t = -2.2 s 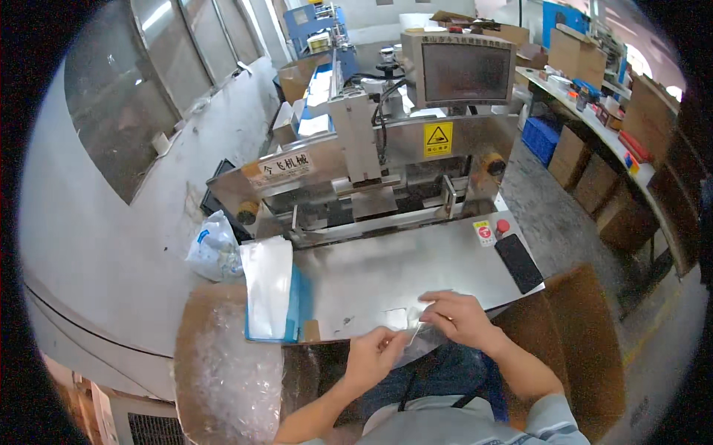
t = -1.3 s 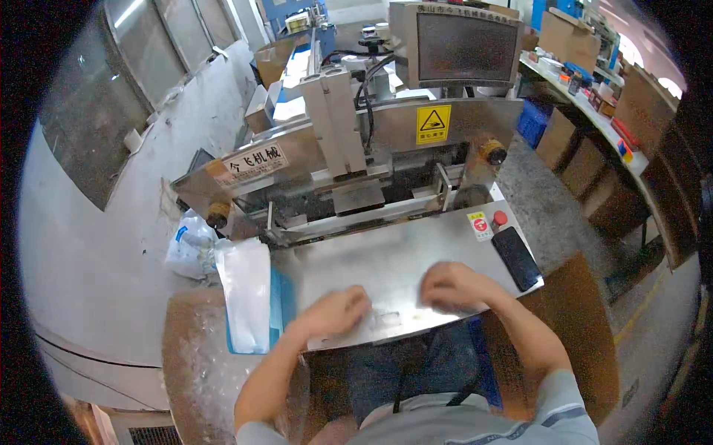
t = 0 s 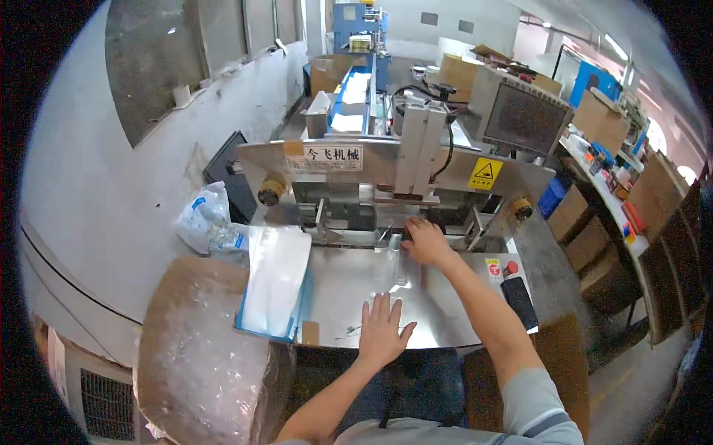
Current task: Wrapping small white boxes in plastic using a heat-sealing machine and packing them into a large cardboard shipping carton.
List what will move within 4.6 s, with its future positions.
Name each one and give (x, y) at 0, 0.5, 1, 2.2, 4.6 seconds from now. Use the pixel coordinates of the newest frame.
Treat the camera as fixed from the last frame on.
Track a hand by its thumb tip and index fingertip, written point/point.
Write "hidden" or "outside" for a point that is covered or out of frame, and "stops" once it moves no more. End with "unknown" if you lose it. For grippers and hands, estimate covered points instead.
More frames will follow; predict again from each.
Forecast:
white tissue pack: hidden hidden (401, 259) (425, 307) hidden
left hand: (416, 324)/(400, 301) (405, 319)/(383, 295) (399, 318)/(371, 294) (390, 264)/(390, 270) (178, 335)/(170, 323)
right hand: (409, 244)/(411, 223) (409, 226)/(412, 214) (424, 241)/(425, 225) (441, 307)/(450, 279) (531, 367)/(530, 365)

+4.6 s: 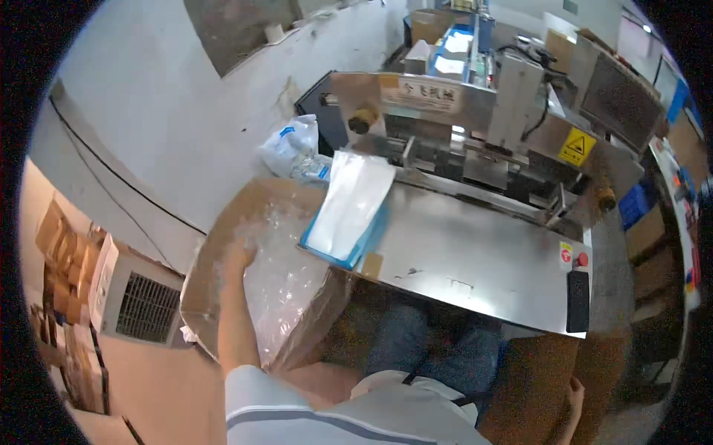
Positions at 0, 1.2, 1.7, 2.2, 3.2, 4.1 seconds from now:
clear plastic bag: hidden (494, 301) (478, 298) (476, 331) (481, 209) (485, 211)
left hand: (258, 243)/(253, 232) (481, 306)/(488, 299) (474, 308)/(475, 274) (467, 321)/(465, 317) (473, 169)/(467, 156) (483, 283)/(475, 256)
right hand: (572, 383)/(572, 381) (511, 299)/(512, 291) (490, 320)/(497, 315) (489, 349)/(488, 347) (493, 200)/(499, 185) (503, 193)/(510, 179)

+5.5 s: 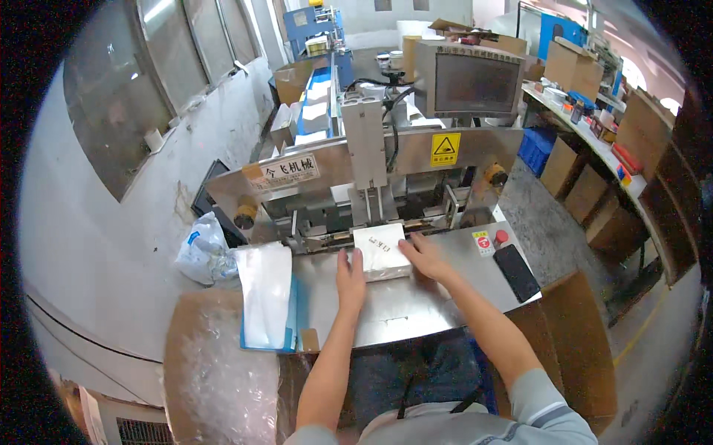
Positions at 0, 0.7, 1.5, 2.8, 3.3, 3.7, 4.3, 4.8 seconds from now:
white tissue pack: (381, 250) (475, 313) (550, 373) hidden hidden hidden hidden hidden
clear plastic bag: hidden hidden hidden hidden hidden (255, 274) (426, 344) (424, 349)
left hand: (361, 251)/(348, 247) (394, 264)/(383, 251) (435, 312)/(427, 289) (401, 353)/(407, 346) (229, 313)/(233, 319) (239, 276)/(241, 277) (418, 345)/(417, 344) (432, 357)/(431, 337)
right hand: (402, 244)/(416, 235) (488, 317)/(494, 289) (548, 377)/(560, 360) (550, 340)/(549, 337) (581, 322)/(583, 317) (568, 312)/(569, 301) (439, 332)/(440, 329) (430, 351)/(433, 344)

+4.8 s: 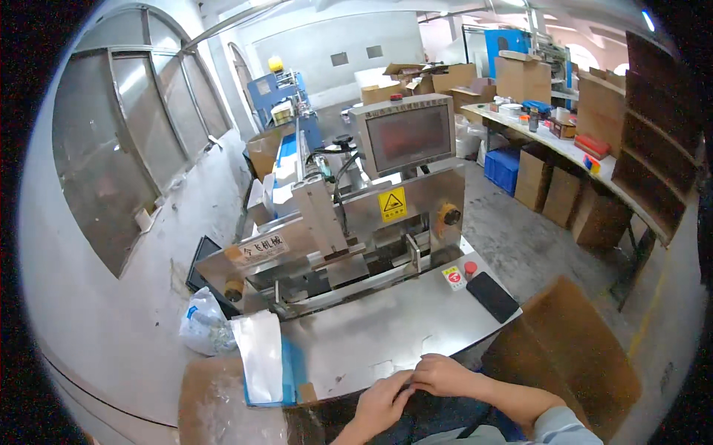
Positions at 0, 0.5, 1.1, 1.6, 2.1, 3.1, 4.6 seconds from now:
clear plastic bag: (410, 386) (403, 395) (356, 304) (354, 303) (362, 305) hidden hidden
white tissue pack: hidden hidden hidden hidden hidden (362, 308) (534, 334)
left hand: (417, 392)/(412, 374) (384, 399)/(383, 398) (341, 284)/(337, 287) (389, 352)/(372, 336) (392, 357)/(371, 343) (373, 356)/(342, 346) (381, 303)/(370, 301)
right hand: (418, 387)/(419, 380) (431, 396)/(432, 397) (376, 272)/(379, 273) (363, 301)/(358, 277) (361, 296)/(359, 275) (386, 296)/(388, 282) (542, 351)/(559, 311)

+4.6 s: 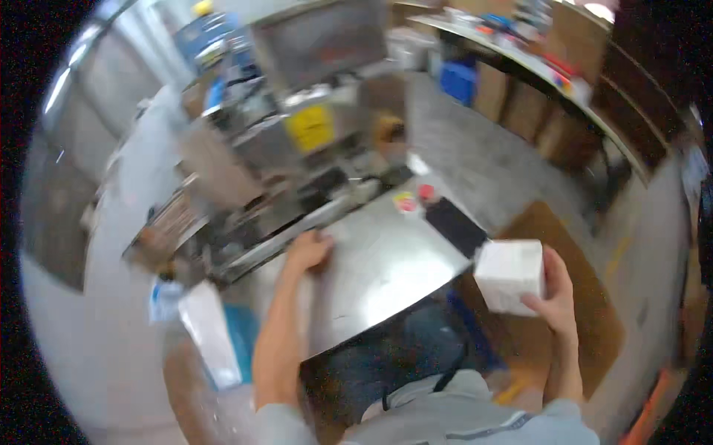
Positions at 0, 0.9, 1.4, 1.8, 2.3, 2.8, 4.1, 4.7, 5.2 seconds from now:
white tissue pack: (510, 276) (560, 303) (539, 348) hidden hidden hidden hidden hidden hidden
left hand: (322, 242)/(311, 241) (288, 233)/(278, 247) (272, 257)/(268, 251) (302, 261)/(292, 254) (277, 264)/(269, 264) (279, 256)/(277, 264) (292, 247)/(293, 253) (297, 262)/(299, 252) (204, 412)/(198, 408)
right hand: (521, 299)/(540, 247) (557, 314)/(569, 287) (543, 352)/(541, 343) (551, 346)/(546, 348) (528, 292)/(528, 293) (545, 286)/(544, 288) (541, 293)/(538, 290) (538, 306)/(537, 295) (535, 246)/(534, 238)

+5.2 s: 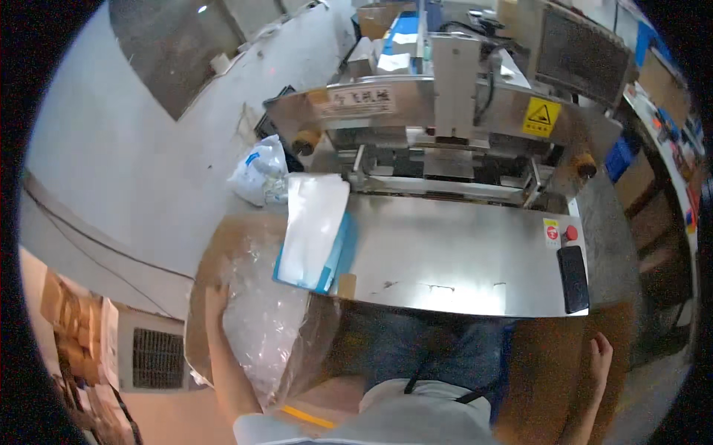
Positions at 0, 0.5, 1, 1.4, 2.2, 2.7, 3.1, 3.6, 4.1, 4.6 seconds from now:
clear plastic bag: hidden (308, 203) (431, 273) (463, 340) (456, 332) (443, 294) (443, 193) (438, 204) (443, 210) (445, 202)
left hand: (231, 281)/(228, 274) (292, 203)/(293, 203) (409, 281)/(413, 273) (452, 330)/(444, 333) (442, 337)/(445, 326) (423, 246)/(417, 244) (436, 169)/(433, 167) (447, 278)/(435, 255) (444, 281)/(434, 260) (432, 271)/(410, 249)
right hand: (597, 342)/(600, 336) (597, 330)/(601, 316) (476, 304)/(499, 258) (487, 319)/(492, 315) (470, 340)/(477, 335) (481, 255)/(483, 253) (480, 176)/(481, 176) (452, 201)/(454, 174) (454, 191)/(457, 168) (455, 177)/(460, 166)

